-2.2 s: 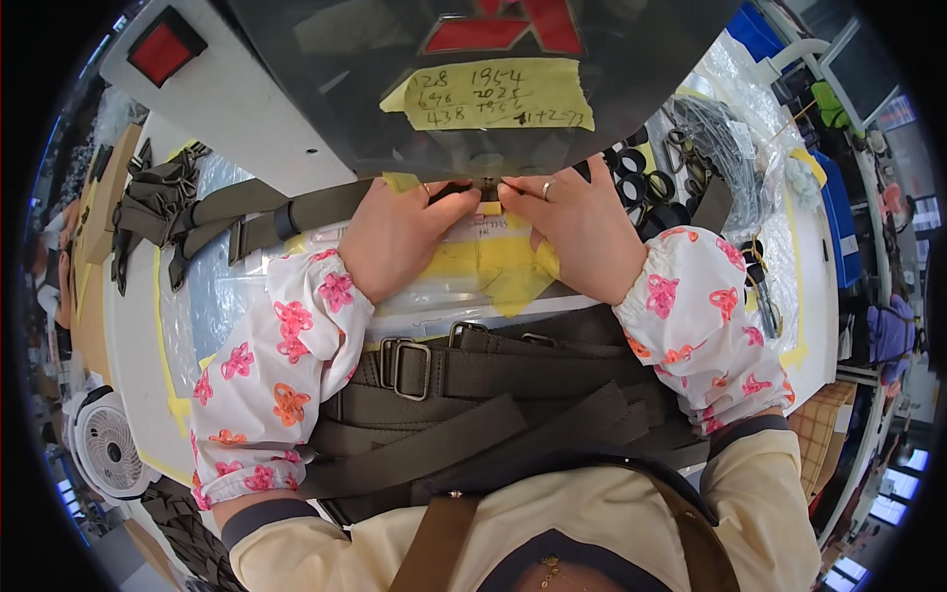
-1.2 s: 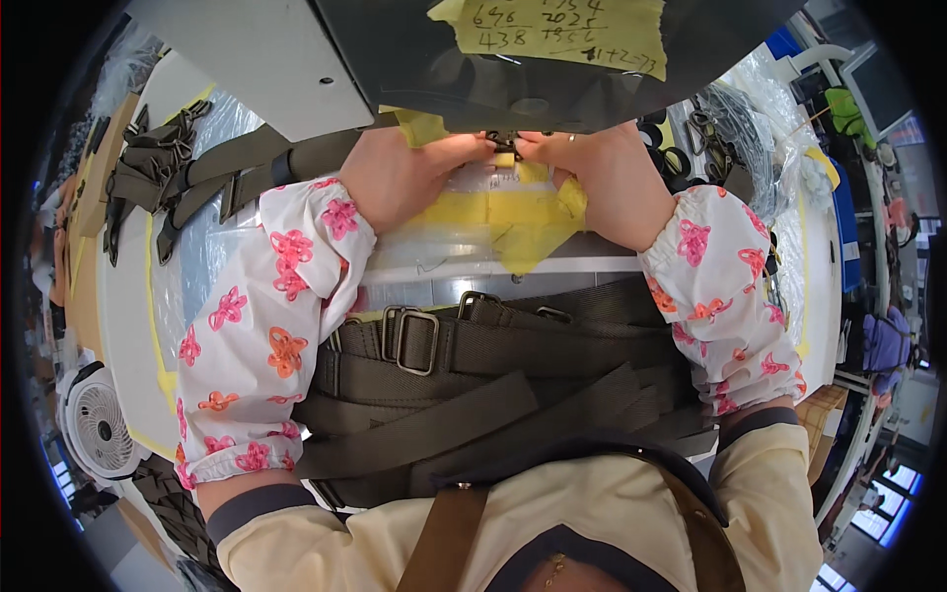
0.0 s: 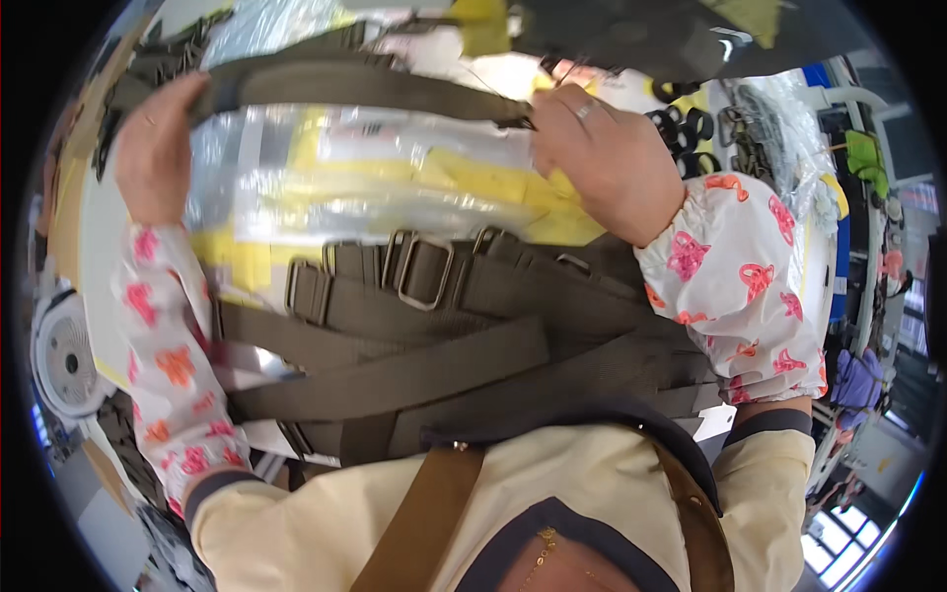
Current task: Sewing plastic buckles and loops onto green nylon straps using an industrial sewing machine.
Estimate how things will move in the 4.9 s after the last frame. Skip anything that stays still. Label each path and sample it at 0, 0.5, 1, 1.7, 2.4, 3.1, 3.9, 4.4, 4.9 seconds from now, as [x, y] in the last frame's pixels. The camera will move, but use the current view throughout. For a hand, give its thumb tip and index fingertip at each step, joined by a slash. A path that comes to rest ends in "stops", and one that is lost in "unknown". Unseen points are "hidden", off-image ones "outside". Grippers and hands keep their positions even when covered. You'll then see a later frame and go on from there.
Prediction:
green nylon strap: [348, 84] [304, 123] [304, 123] [224, 74] [282, 61] stops
green nylon strap: [392, 377] [392, 377] [342, 296] [421, 206] [369, 185] [366, 172] [372, 172] [452, 163] [345, 169]
black plastic loop: hidden hidden [730, 132] [705, 117] [719, 124] [687, 135] [609, 171] [404, 146] [322, 83]
left hand: [175, 108]/[203, 70] [149, 274]/[148, 219] [162, 309]/[164, 301] [337, 73]/[343, 41] [542, 175]/[561, 164] [558, 182]/[576, 157] [546, 192]/[566, 166] [417, 180]/[403, 146] [557, 176]/[564, 153]
right hand: [543, 141]/[543, 124] [478, 340]/[437, 275] [515, 295]/[531, 268] [710, 122]/[701, 101] [703, 128]/[709, 118] [693, 145]/[678, 124] [598, 195]/[588, 170] [629, 190]/[620, 191] [607, 210]/[598, 166]

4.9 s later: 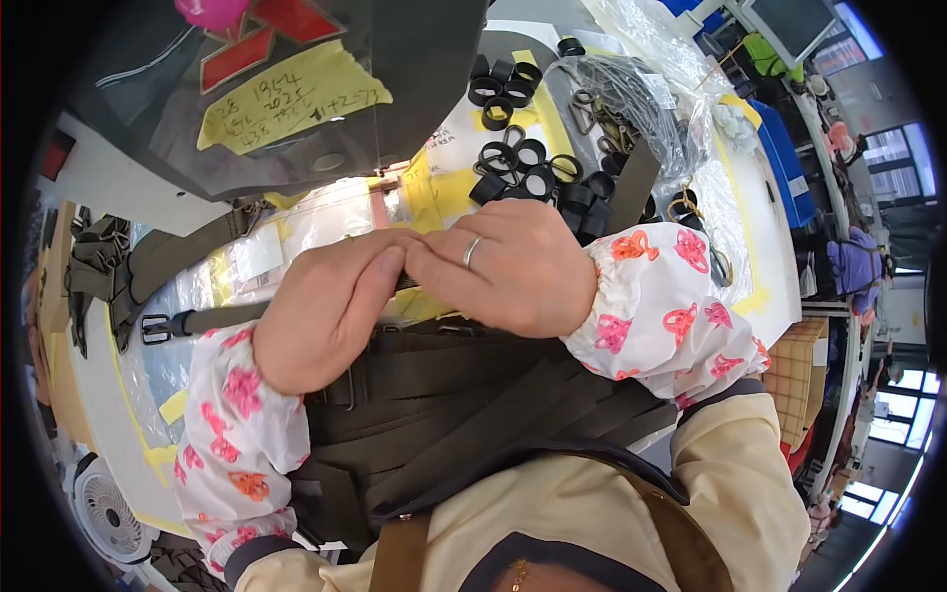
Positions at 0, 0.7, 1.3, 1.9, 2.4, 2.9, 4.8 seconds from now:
green nylon strap: [263, 311] [275, 294] [266, 295] [249, 296] [271, 297] [275, 297] [314, 193]
black plastic loop: [182, 323] [182, 322] [182, 307] [233, 287] [216, 305] [213, 322] [257, 283]
metal snap hook: hidden [591, 90] [426, 236] [437, 261] [446, 283] [446, 289] [451, 181]
left hand: [396, 268]/[402, 240] [410, 248]/[399, 243] [388, 240]/[397, 210] [382, 263]/[380, 227] [387, 248]/[388, 222] [396, 245]/[389, 238] [390, 237]/[404, 207]
right hand: [461, 270]/[427, 242] [602, 94]/[598, 81] [423, 242]/[416, 200] [384, 221]/[395, 246] [410, 230]/[406, 262] [415, 219]/[416, 247] [433, 197]/[433, 165]

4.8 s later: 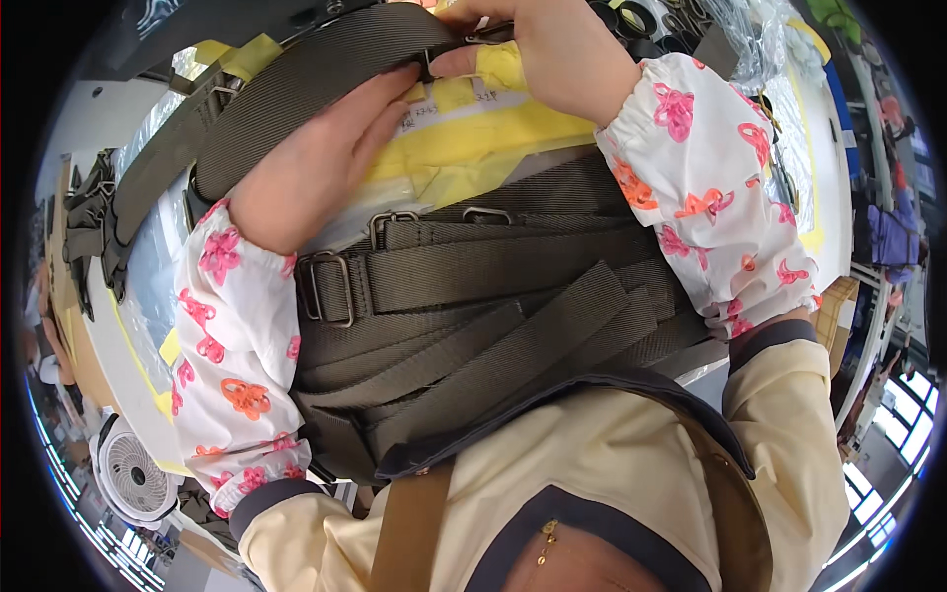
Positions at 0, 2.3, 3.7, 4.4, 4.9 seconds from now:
green nylon strap: [303, 81] [224, 142] [237, 131] [234, 129] [219, 123]
black plastic loop: [203, 189] [152, 191] [137, 208] [138, 207] [148, 197]
metal snap hook: [476, 37] [430, 46] hidden hidden [410, 24]
left hand: [397, 112]/[414, 74] [364, 101]/[378, 70] [384, 99]/[391, 73] [379, 97]/[380, 85] [344, 83]/[367, 60]
right hand: [452, 56]/[451, 21] [476, 84]/[436, 58] [494, 80]/[436, 47] [486, 71]/[436, 51] [476, 54]/[433, 42]

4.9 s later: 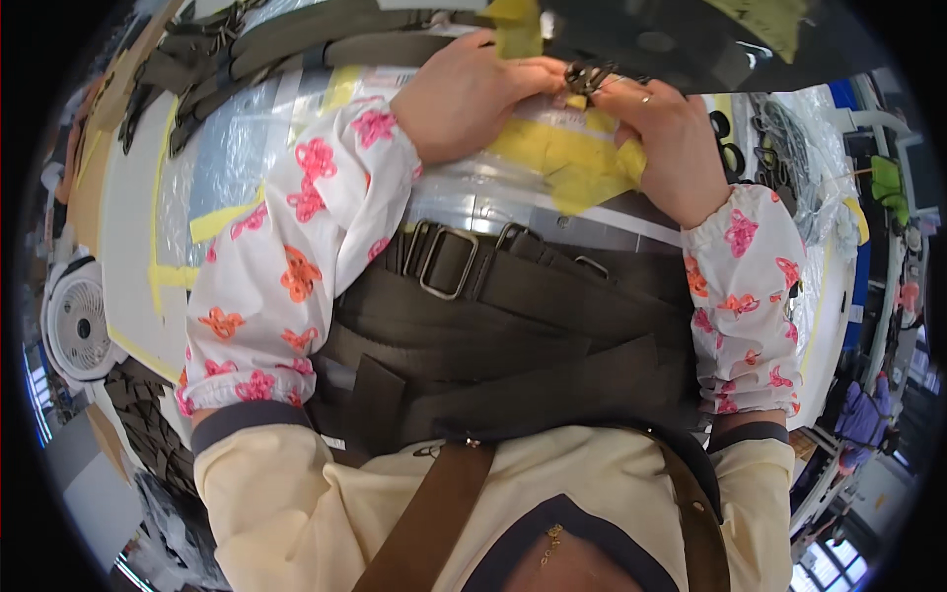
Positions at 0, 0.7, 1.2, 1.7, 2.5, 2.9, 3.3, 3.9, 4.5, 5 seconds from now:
green nylon strap: [392, 49] [500, 105] hidden hidden [331, 78] stops
green nylon strap: hidden [528, 395] [528, 395] [535, 374] [485, 180] [393, 160] [380, 156] [385, 155] [388, 166] [495, 146]
black plastic loop: [314, 59] hidden hidden hidden hidden [210, 124] stops
black plastic loop: hidden hidden hidden hidden hidden hidden [702, 135] [645, 171] [538, 191] [318, 132]
metal snap hook: [595, 80] [605, 132] [548, 98] [483, 68] stops
left hand: [527, 93]/[554, 87] [417, 88]/[438, 58] unknown
right hand: [626, 132]/[601, 104] [628, 142]/[617, 120] [422, 271]/[421, 247] [636, 241]/[615, 222] [706, 239]/[707, 224] [674, 158]/[680, 136] [712, 137]/[709, 114] [655, 161]/[625, 136] [581, 210]/[567, 167] [650, 182]/[653, 156]

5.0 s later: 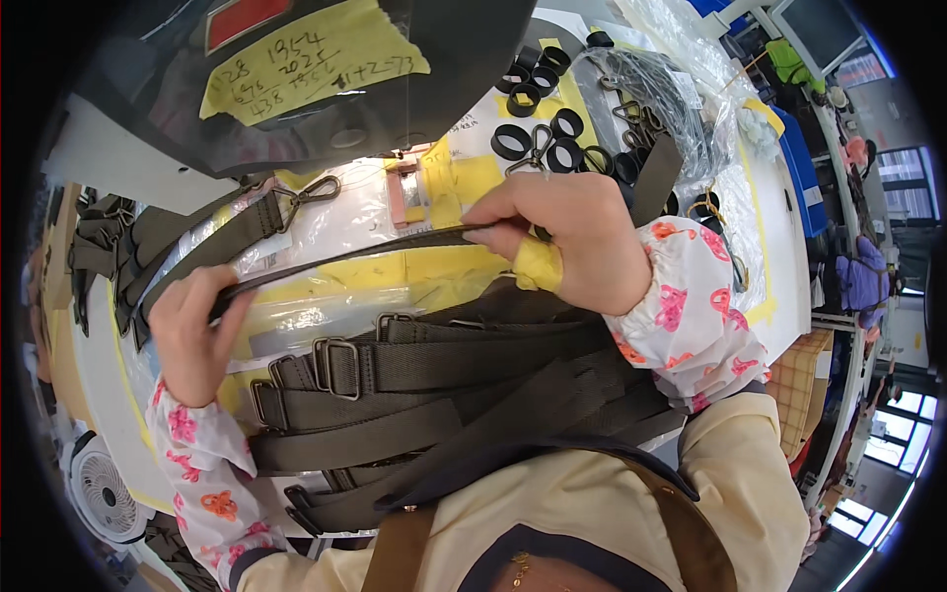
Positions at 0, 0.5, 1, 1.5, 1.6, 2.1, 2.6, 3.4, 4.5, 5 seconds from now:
green nylon strap: [355, 253] [282, 308] [274, 298] [274, 293] [266, 296] [259, 306] [279, 311] [396, 312] [336, 205] [338, 182]
black plastic loop: [218, 303] [211, 344] [208, 337] [205, 339] [203, 343] [216, 332] hidden hidden [234, 270] [248, 255]
metal snap hook: hidden hidden [656, 87] [460, 215] [456, 232] [443, 217] [471, 283] hidden [492, 255] [464, 182]
left hand: [243, 302]/[224, 285] [431, 254]/[424, 242] [429, 234]/[427, 222] [405, 218]/[417, 177] [400, 216]/[411, 175] [405, 239]/[402, 214] [412, 237]/[415, 218] [398, 247]/[396, 253] [391, 245]/[401, 214] [382, 213]/[410, 187]
right hand: [481, 235]/[472, 209] [541, 177]/[544, 151] [662, 89]/[664, 74] [457, 234]/[452, 181] [453, 244]/[446, 191] [436, 220]/[449, 197] [435, 222]/[450, 268] [421, 231]/[437, 240] [455, 177]/[423, 215] [441, 198]/[453, 157]

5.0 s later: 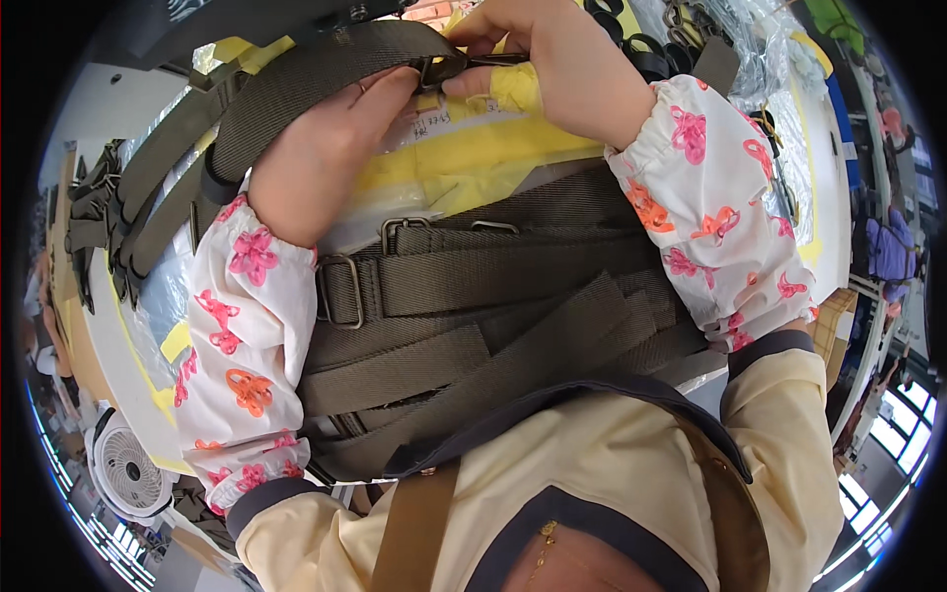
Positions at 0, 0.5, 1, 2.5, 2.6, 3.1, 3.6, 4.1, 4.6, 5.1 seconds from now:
green nylon strap: [318, 71] [322, 80] [315, 92] [242, 144] [243, 141] [234, 135] [231, 109] [234, 125] [230, 142] [224, 118]
black plastic loop: [219, 179] [231, 176] [215, 173] [191, 181] [193, 175] [193, 167] [193, 139] [192, 155] [186, 176] [186, 151]
left hand: [381, 109]/[414, 76] [404, 128]/[431, 83] [409, 123]/[419, 89] [376, 113]/[394, 77] [375, 104]/[395, 73] [348, 107]/[389, 71] [337, 85]/[376, 56] [364, 97]/[389, 66] [372, 120]/[390, 101] [367, 78]/[389, 60]
right hand: [452, 80]/[466, 34] [466, 69]/[458, 23] [472, 81]/[483, 56] [488, 91]/[453, 76] [491, 89]/[453, 74] [484, 83]/[457, 70] [486, 59]/[446, 42] [483, 78]/[454, 63] [499, 100]/[455, 78] [469, 55]/[447, 56]

